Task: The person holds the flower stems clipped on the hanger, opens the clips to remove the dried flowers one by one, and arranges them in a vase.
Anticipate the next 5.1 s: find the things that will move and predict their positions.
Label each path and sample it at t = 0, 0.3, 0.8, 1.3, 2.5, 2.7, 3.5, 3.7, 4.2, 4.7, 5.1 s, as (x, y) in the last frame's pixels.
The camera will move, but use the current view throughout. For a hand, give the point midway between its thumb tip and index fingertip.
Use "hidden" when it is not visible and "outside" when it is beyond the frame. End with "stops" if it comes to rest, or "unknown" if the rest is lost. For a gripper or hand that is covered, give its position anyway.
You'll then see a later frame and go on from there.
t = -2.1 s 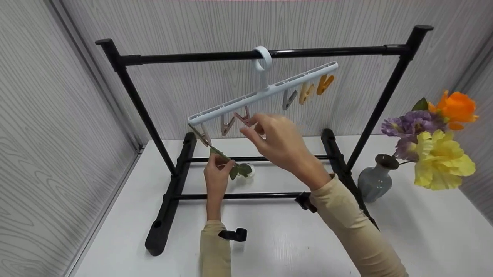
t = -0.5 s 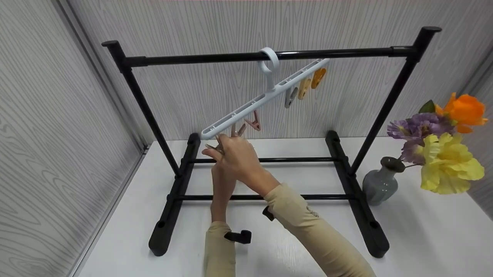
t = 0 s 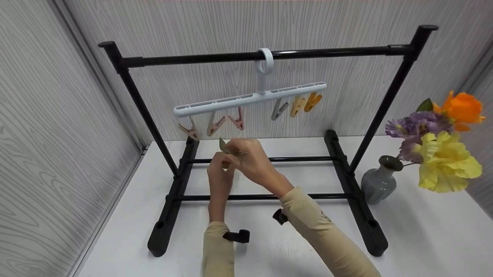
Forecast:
white rose with leafy stem: (230, 152) (236, 153) (249, 153) (263, 154) (288, 155) (287, 155) (282, 156) (280, 154) (283, 157) (295, 162) (306, 161)
left hand: (232, 155) (236, 152) (243, 152) (252, 155) (261, 158) (262, 156) (261, 157) (258, 156) (260, 157) (267, 160) (271, 159)
right hand: (221, 150) (233, 152) (254, 144) (275, 145) (310, 146) (309, 146) (298, 152) (296, 150) (298, 154) (312, 157) (326, 154)

